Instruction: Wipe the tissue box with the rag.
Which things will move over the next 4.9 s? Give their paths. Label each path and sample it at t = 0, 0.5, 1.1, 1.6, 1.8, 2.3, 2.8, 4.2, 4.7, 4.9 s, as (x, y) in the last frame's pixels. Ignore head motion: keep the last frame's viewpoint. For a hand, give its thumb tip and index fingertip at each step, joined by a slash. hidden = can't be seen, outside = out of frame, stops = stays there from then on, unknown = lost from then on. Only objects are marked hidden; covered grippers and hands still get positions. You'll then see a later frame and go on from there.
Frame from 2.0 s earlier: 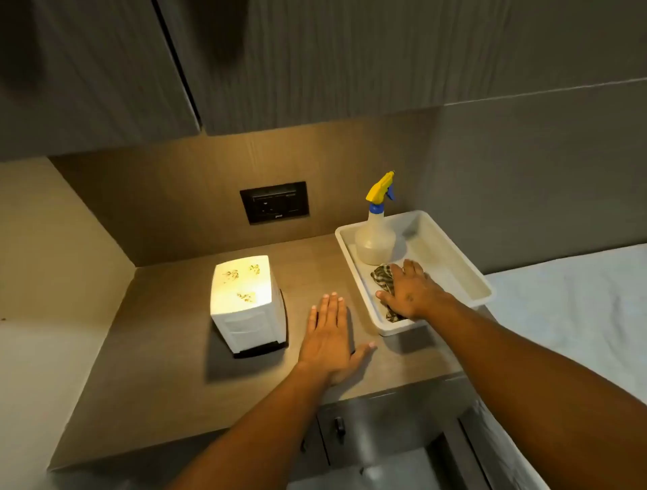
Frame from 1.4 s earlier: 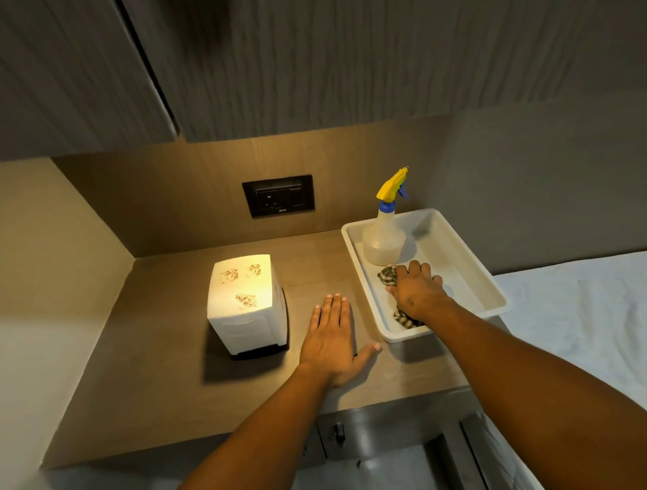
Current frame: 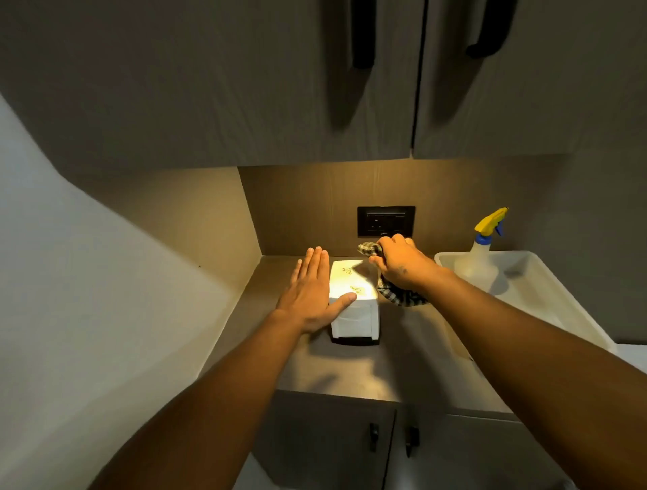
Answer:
checkered rag: (389, 278) (362, 283) (357, 285) (351, 278) (354, 279) (353, 277) (348, 279) (353, 273) (344, 287) (344, 280)
left hand: (354, 291)/(323, 248) (360, 320)/(340, 259) (356, 327)/(342, 266) (357, 326)/(346, 267) (357, 329)/(348, 273) (359, 328)/(350, 277) (361, 324)/(352, 281) (359, 328)/(350, 279) (358, 325)/(350, 281) (361, 327)/(355, 289)
right hand: (370, 256)/(377, 248) (347, 261)/(353, 253) (348, 266)/(351, 255) (339, 261)/(342, 261) (340, 277)/(342, 264) (337, 275)/(340, 262) (335, 282)/(338, 267) (344, 264)/(340, 257) (335, 286)/(328, 269) (332, 277)/(328, 265)

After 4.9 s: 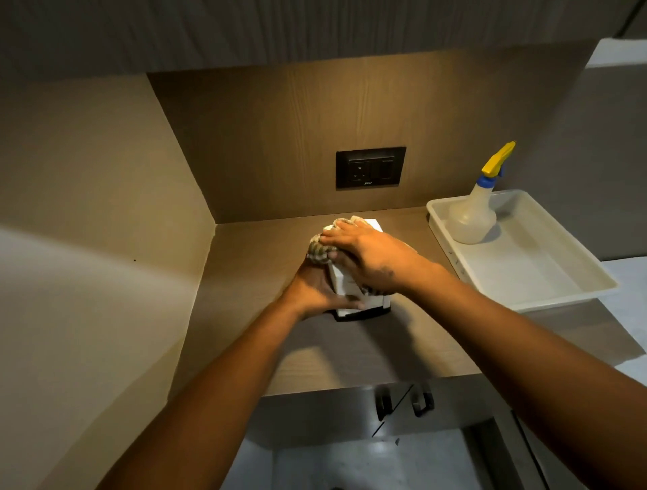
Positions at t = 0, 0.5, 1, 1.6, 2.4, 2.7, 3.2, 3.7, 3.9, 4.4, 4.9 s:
checkered rag: (346, 253) (365, 239) (416, 278) (387, 284) (384, 258) (386, 281) (381, 262) (385, 250) (384, 264) (385, 273) (407, 272)
left hand: (368, 303)/(350, 258) (371, 305)/(341, 234) (366, 308)/(342, 238) (380, 241)/(355, 218) (381, 243)/(364, 216) (376, 245)/(360, 215) (370, 240)/(359, 212) stops
right hand: (332, 251)/(320, 234) (352, 219)/(349, 211) (421, 249)/(405, 243) (403, 257)/(388, 255) (402, 228)/(384, 233) (401, 261)/(382, 267) (397, 233)/(384, 228) (395, 222)/(379, 222) (399, 237)/(382, 237) (401, 243)/(385, 248) (431, 255)/(411, 252)

